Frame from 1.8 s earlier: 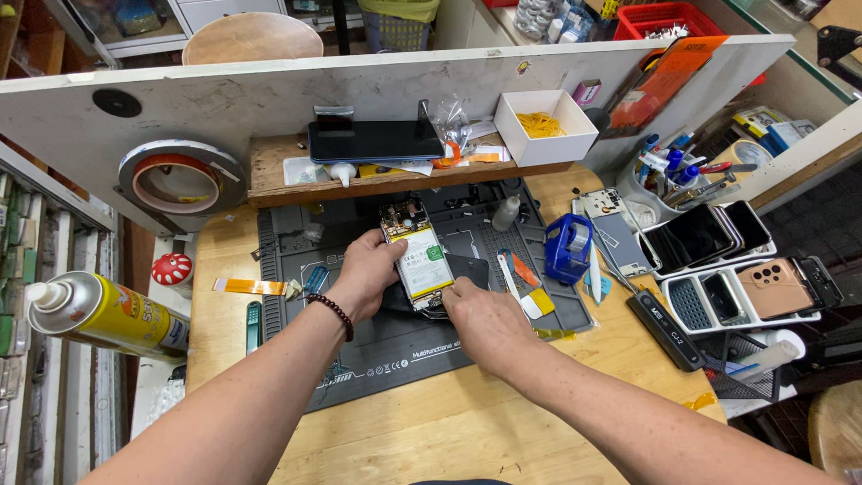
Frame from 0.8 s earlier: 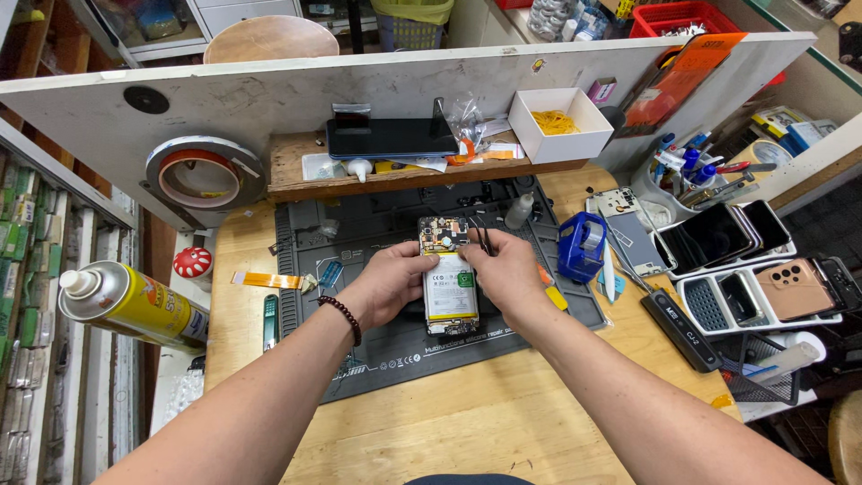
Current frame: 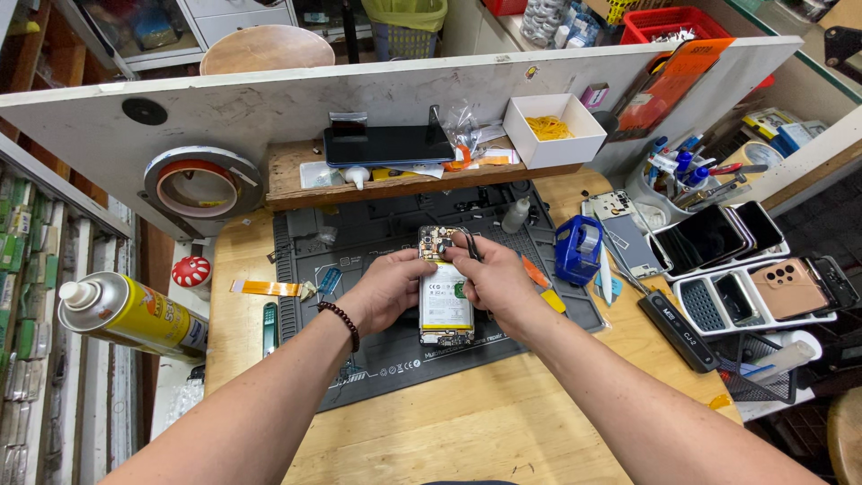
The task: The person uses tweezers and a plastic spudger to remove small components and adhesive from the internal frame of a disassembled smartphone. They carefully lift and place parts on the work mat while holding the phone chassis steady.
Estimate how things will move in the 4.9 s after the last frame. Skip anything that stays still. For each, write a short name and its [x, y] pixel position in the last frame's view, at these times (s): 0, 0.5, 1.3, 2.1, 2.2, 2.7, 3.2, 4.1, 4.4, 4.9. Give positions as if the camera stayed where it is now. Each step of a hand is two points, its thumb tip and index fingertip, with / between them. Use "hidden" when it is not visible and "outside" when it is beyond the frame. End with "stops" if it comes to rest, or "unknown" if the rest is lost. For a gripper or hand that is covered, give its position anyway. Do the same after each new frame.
dark metal tweezers: [470, 247] [456, 250] [482, 248] [457, 241] [459, 240] [448, 255] [446, 242] [505, 247] [501, 260] [482, 260]
right hand: [453, 256]/[441, 244] [449, 268]/[447, 231] [477, 259]/[473, 228] [459, 257]/[458, 223] [463, 262]/[459, 226] [457, 269]/[447, 228] [456, 267]/[445, 225] [489, 256]/[491, 244] [497, 265]/[491, 271] [482, 265]/[472, 273]

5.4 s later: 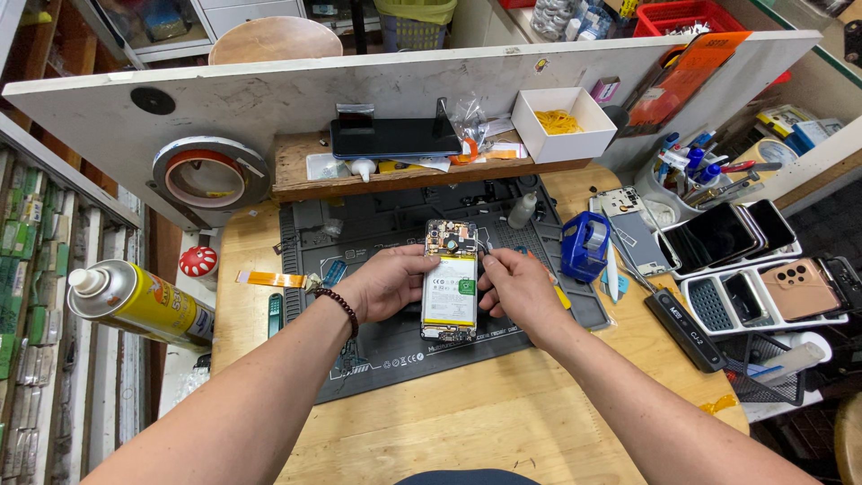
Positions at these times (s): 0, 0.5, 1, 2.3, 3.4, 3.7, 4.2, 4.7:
dark metal tweezers: [486, 252] [485, 255] [487, 254] [493, 246] [506, 263] [505, 264] [502, 234] [498, 224]
right hand: [485, 261]/[476, 269] [486, 264]/[476, 269] [486, 263]/[476, 268] [485, 252]/[484, 235] [496, 246]/[479, 252] [494, 247]/[481, 256] [494, 233]/[488, 228] [474, 238]/[480, 239]

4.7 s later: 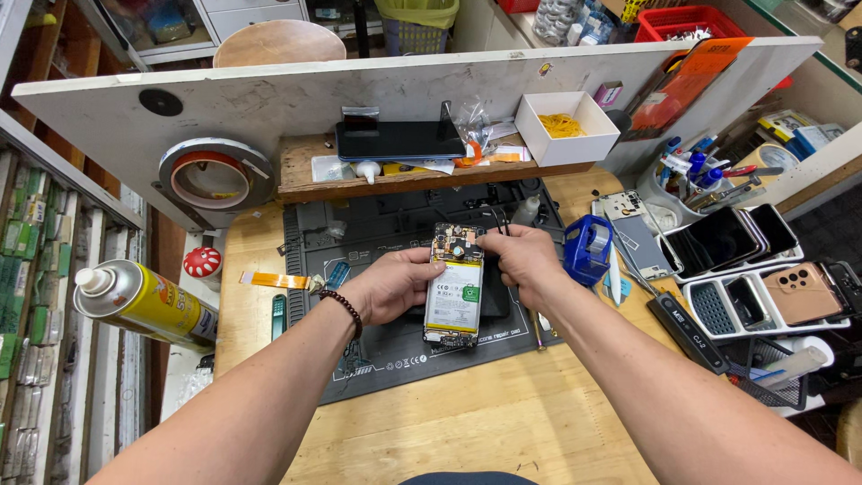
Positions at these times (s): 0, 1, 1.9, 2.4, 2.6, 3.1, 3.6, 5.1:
dark metal tweezers: [502, 226] [497, 236] [490, 231] [489, 227] [489, 228] [497, 242] [473, 260] [451, 233]
right hand: [479, 240]/[485, 241] [486, 240]/[488, 234] [489, 230]/[487, 228] [486, 226]/[485, 227] [485, 227]/[484, 225] [487, 243]/[482, 243] [446, 272]/[457, 232] [449, 257]/[455, 252]

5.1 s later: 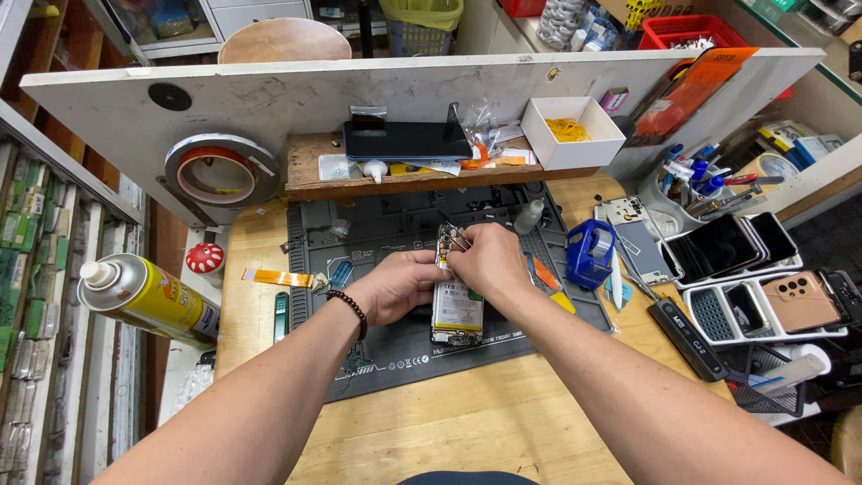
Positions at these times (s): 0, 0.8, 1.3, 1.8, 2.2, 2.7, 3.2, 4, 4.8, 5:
dark metal tweezers: [457, 234] [442, 237] [480, 249] [472, 245] [472, 252] [478, 242] [659, 253] [656, 229] [537, 287] [510, 287]
right hand: [455, 258]/[460, 253] [451, 258]/[464, 253] [471, 257]/[473, 236] [460, 263]/[467, 255] [459, 268]/[463, 261] [457, 253]/[457, 252] [631, 252]/[639, 252] [646, 239]/[649, 231] [549, 280]/[525, 292] [513, 294]/[497, 298]

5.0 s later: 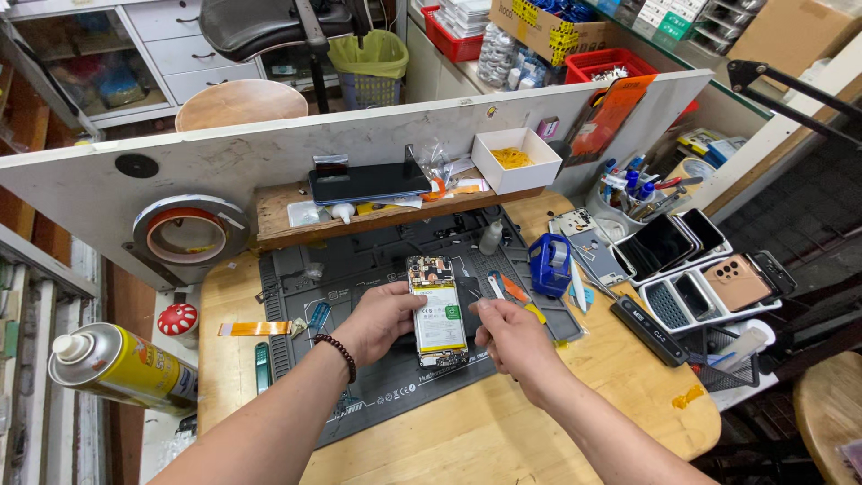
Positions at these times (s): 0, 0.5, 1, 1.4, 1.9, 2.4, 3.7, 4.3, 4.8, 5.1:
dark metal tweezers: [481, 302] [479, 301] [463, 283] [465, 278] [456, 280] [452, 282] [473, 272] [470, 280] stops
right hand: [484, 307]/[471, 314] [480, 306]/[475, 311] [457, 289]/[454, 280] [464, 283]/[461, 276] [452, 287]/[450, 276] [449, 287]/[450, 278] [468, 272]/[469, 267] [466, 284]/[458, 281] stops

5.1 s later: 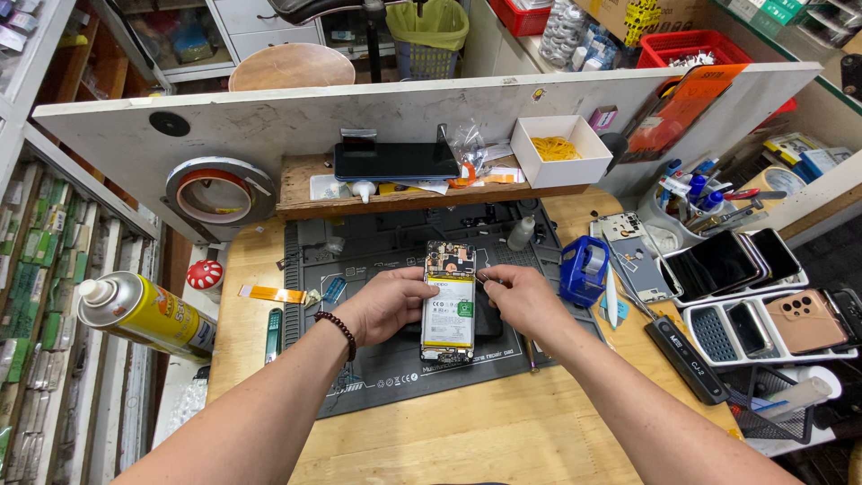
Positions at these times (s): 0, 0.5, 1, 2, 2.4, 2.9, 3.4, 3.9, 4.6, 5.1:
dark metal tweezers: [488, 280] [489, 279] [489, 279] [484, 279] [480, 278] [484, 272] [493, 254] [483, 261] [493, 258] [497, 250]
right hand: [483, 286]/[477, 277] [486, 286]/[478, 278] [488, 287]/[478, 280] [480, 282]/[479, 277] [479, 283]/[477, 280] [475, 288]/[479, 284] [498, 260]/[491, 251] [488, 268]/[476, 261] [488, 267]/[493, 247] [484, 259]/[480, 260]

